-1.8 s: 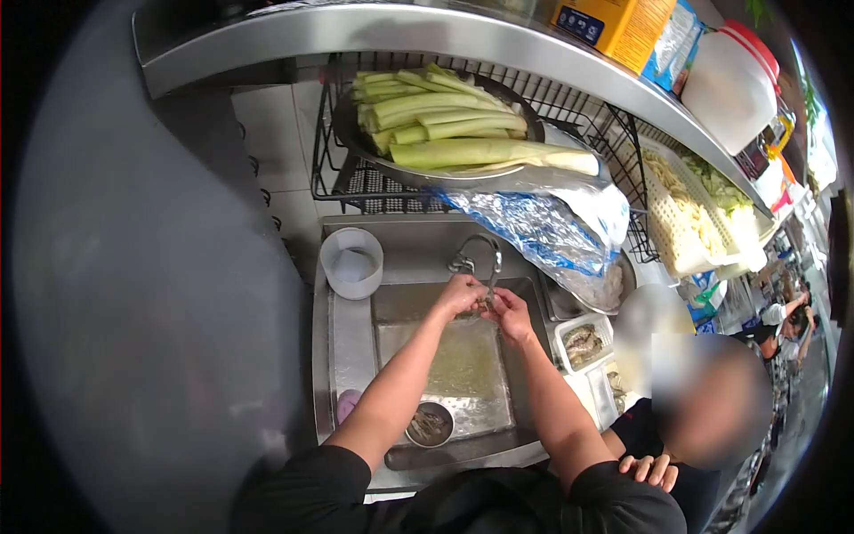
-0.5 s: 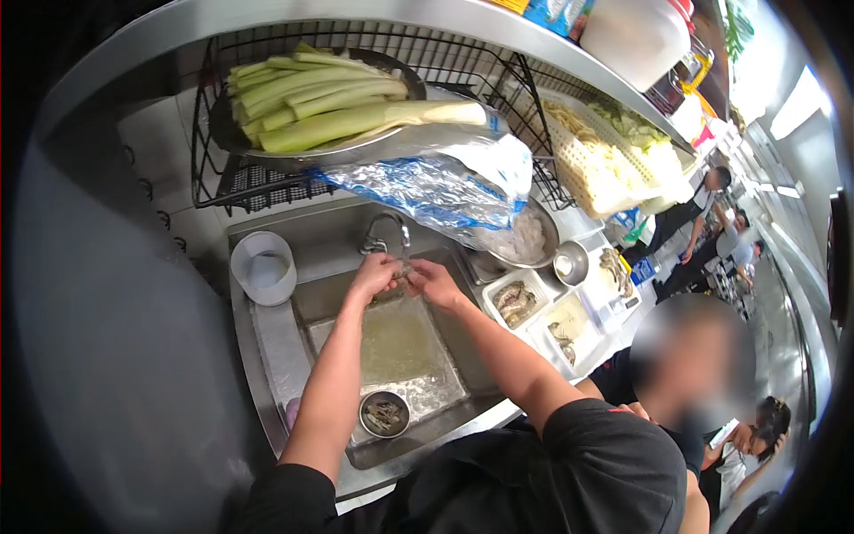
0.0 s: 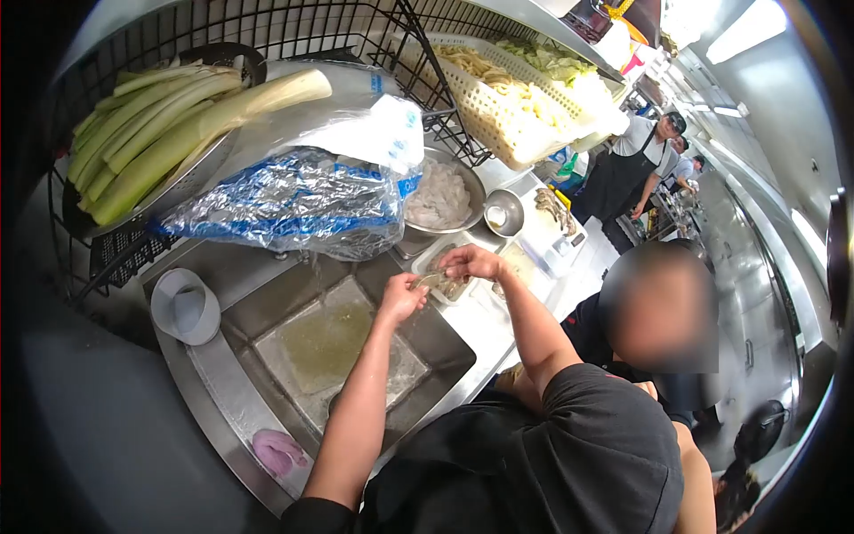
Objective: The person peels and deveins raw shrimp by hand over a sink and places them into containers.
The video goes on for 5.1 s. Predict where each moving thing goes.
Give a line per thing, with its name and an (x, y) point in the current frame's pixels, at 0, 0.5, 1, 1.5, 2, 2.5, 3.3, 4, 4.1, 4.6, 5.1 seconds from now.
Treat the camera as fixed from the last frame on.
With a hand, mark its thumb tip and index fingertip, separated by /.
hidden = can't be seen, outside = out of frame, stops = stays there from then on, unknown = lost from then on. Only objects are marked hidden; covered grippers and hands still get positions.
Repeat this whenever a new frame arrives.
raw grey shrimp: (431, 279) (456, 269) (457, 265) (450, 264) (456, 267) hidden hidden hidden hidden hidden hidden
raw grey shrimp: hidden hidden hidden hidden hidden hidden (567, 233) (491, 256) (447, 272) (321, 291) (332, 296)
left hand: (428, 288)/(423, 279) (445, 252)/(443, 250) (441, 269)/(441, 264) (440, 275)/(442, 264) (445, 275)/(445, 267) (458, 275)/(451, 264) (465, 273)/(462, 251) (476, 257)/(477, 264) (438, 267)/(443, 270) (309, 269)/(315, 265) (305, 269)/(311, 263)
right hand: (447, 273)/(439, 266) (469, 284)/(463, 287) (471, 265)/(467, 267) (461, 265)/(450, 261) (472, 267)/(462, 259) (535, 243)/(530, 240) (571, 225)/(573, 221) (497, 261)/(491, 251) (457, 278)/(449, 267) (318, 285)/(311, 280) (324, 279)/(318, 273)

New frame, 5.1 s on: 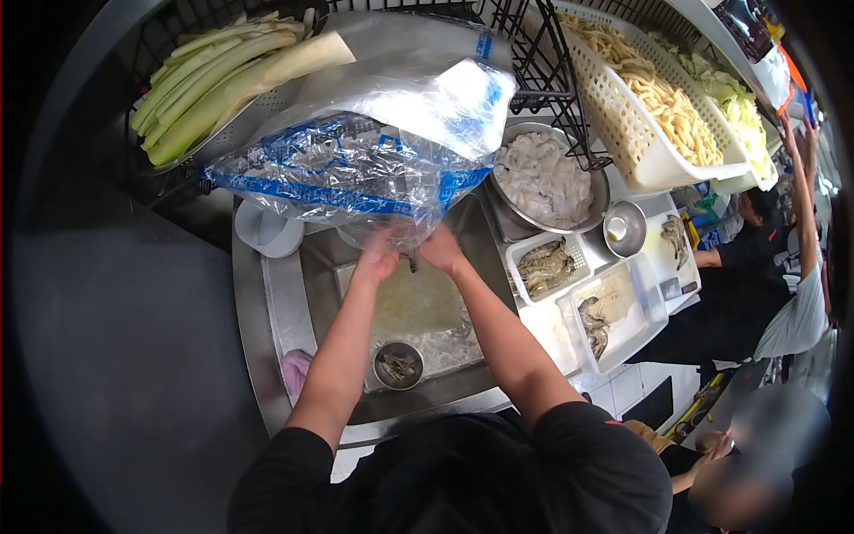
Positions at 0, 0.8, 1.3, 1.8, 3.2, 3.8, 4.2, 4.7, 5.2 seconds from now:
raw grey shrimp: (410, 256) (395, 244) (400, 255) (395, 248) (395, 244) (397, 239) (398, 236) (436, 320) (541, 258)
left hand: (392, 222)/(401, 216) (383, 212)/(385, 207) (389, 223)/(400, 220) (396, 234)/(401, 237) (395, 238)/(398, 239) (401, 232)/(398, 233) (398, 229)/(395, 229) (431, 315)/(432, 309) (542, 247)/(535, 240)
right hand: (407, 237)/(403, 230) (446, 248)/(447, 247) (448, 289)/(454, 274) (415, 245)/(407, 235) (407, 241)/(401, 229) (407, 232)/(402, 225) (410, 232)/(404, 219) (462, 325)/(464, 318) (538, 272)/(536, 267)

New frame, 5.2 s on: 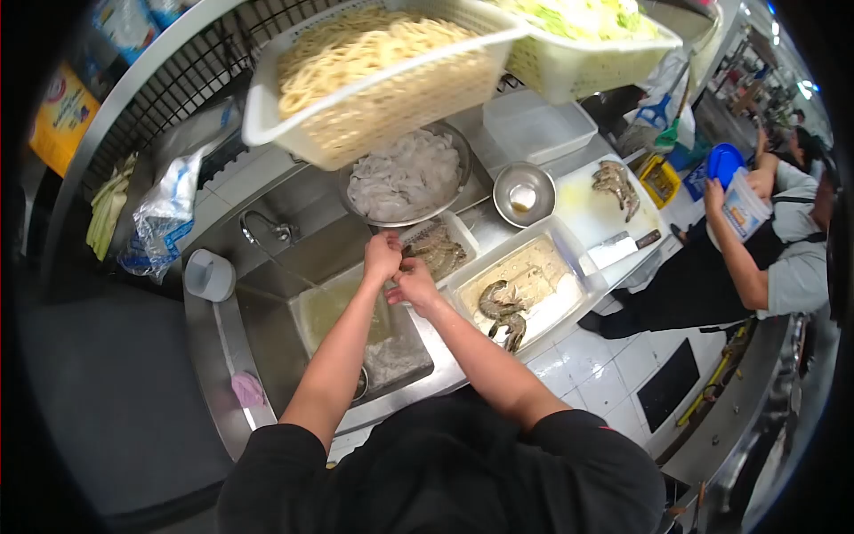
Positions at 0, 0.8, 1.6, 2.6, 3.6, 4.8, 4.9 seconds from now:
raw grey shrimp: hidden (609, 184) (298, 285) (271, 260) (270, 264) (268, 273) (269, 272)
left hand: (401, 243)/(397, 238) (445, 254)/(439, 235) (286, 269)/(308, 272) (268, 251)/(269, 245) (251, 246)/(249, 241) (265, 265)/(270, 266) (268, 265)/(273, 266)
right hand: (394, 270)/(406, 265) (613, 193)/(608, 176) (307, 287)/(299, 273) (273, 267)/(272, 259) (285, 282)/(290, 280) (278, 260)/(275, 256) (279, 261)/(276, 258)

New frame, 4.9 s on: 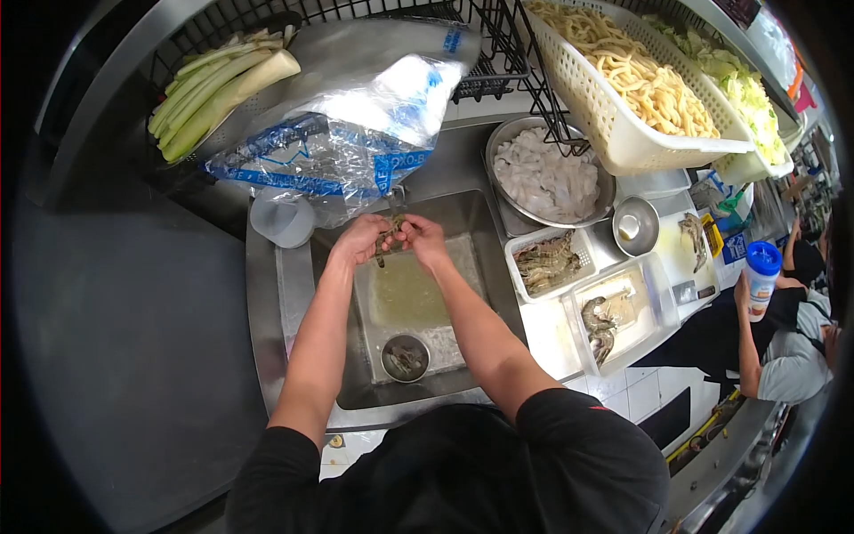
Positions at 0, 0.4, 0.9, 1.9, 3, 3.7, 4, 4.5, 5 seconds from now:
raw grey shrimp: (388, 234) (389, 241) (389, 238) (409, 292) hidden hidden hidden hidden hidden
raw grey shrimp: hidden hidden hidden hidden (694, 258) (514, 234) (393, 237) (409, 238) (400, 234)
left hand: (391, 226)/(397, 227) (392, 233)/(399, 237) (395, 226)/(401, 230) (415, 284)/(422, 283) (561, 266)/(559, 258) (418, 204)/(432, 212) (384, 216)/(395, 215) (396, 215)/(398, 206) (393, 207)/(394, 200)
right hand: (403, 223)/(398, 219) (403, 234)/(399, 226) (403, 225)/(400, 221) (423, 293)/(425, 276) (699, 256)/(703, 251) (515, 243)/(520, 227) (393, 237)/(393, 225) (414, 219)/(414, 216) (413, 237)/(412, 234)

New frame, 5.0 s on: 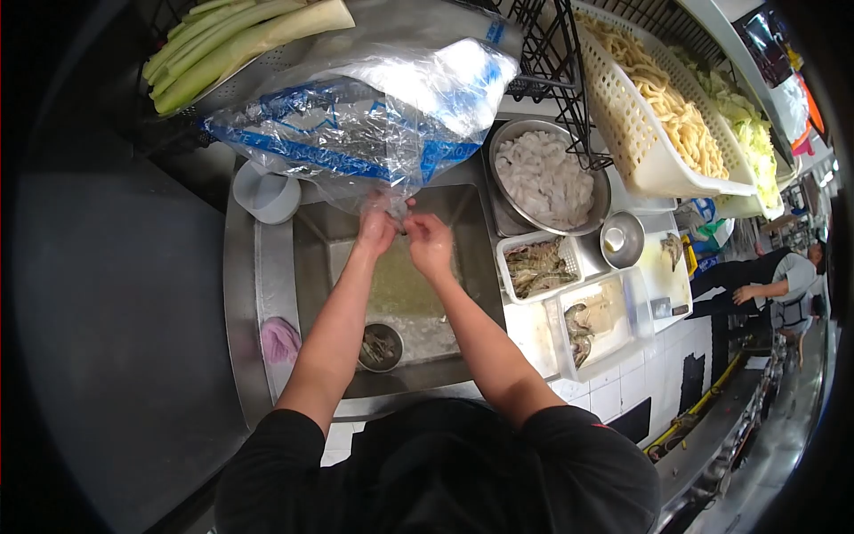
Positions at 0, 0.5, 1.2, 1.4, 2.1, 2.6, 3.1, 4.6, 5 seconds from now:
raw grey shrimp: (396, 222) (398, 234) (383, 224) (383, 220) (436, 278) (558, 260) hidden hidden hidden
raw grey shrimp: hidden hidden hidden hidden hidden hidden (673, 249) (398, 215) (394, 216)
left hand: (392, 193)/(393, 186) (402, 229)/(411, 228) (389, 212)/(396, 215) (389, 211)/(394, 216) (436, 280)/(441, 274) (543, 273)/(547, 257) (562, 276)/(556, 256) (391, 200)/(400, 196) (391, 195)/(386, 190)
right hand: (410, 226)/(409, 223) (417, 224)/(411, 210) (399, 214)/(396, 207) (399, 215)/(395, 205) (461, 274)/(463, 267) (596, 265)/(594, 256) (674, 256)/(675, 244) (409, 204)/(410, 200) (399, 221)/(401, 217)

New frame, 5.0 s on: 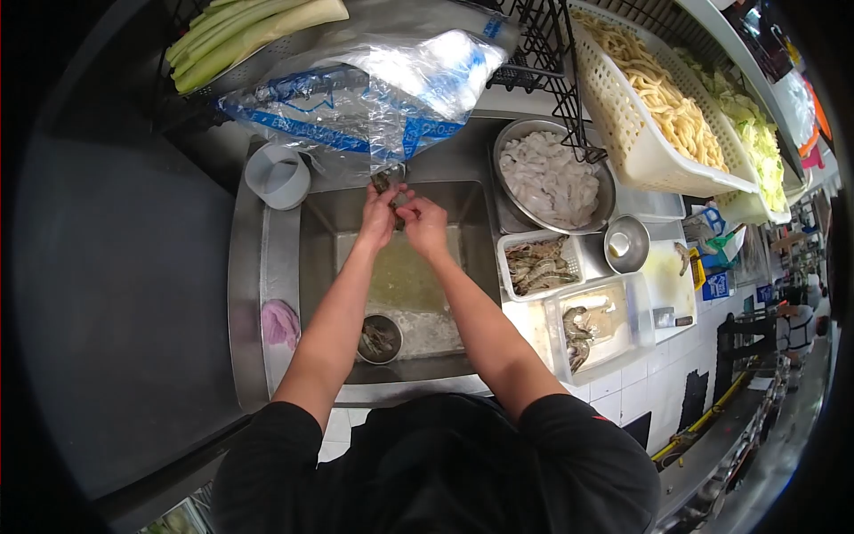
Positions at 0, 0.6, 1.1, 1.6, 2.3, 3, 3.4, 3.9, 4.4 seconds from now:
raw grey shrimp: (396, 206) (396, 218) (396, 206) (394, 216) (389, 211) (384, 214) (385, 211) (371, 216) (532, 251)
left hand: (394, 185)/(390, 180) (395, 194)/(390, 189) (383, 182)/(384, 179) (401, 203)/(404, 206) (390, 206)/(395, 208) (386, 202)/(387, 205) (389, 199)/(389, 202) (378, 219)/(374, 217) (522, 256)/(522, 244)
right hand: (401, 210)/(403, 207) (405, 202)/(403, 196) (435, 259)/(430, 252) (416, 213)/(409, 202) (401, 207)/(396, 202) (406, 208)/(403, 196) (401, 201)/(400, 193) (408, 237)/(415, 204) (550, 262)/(546, 244)

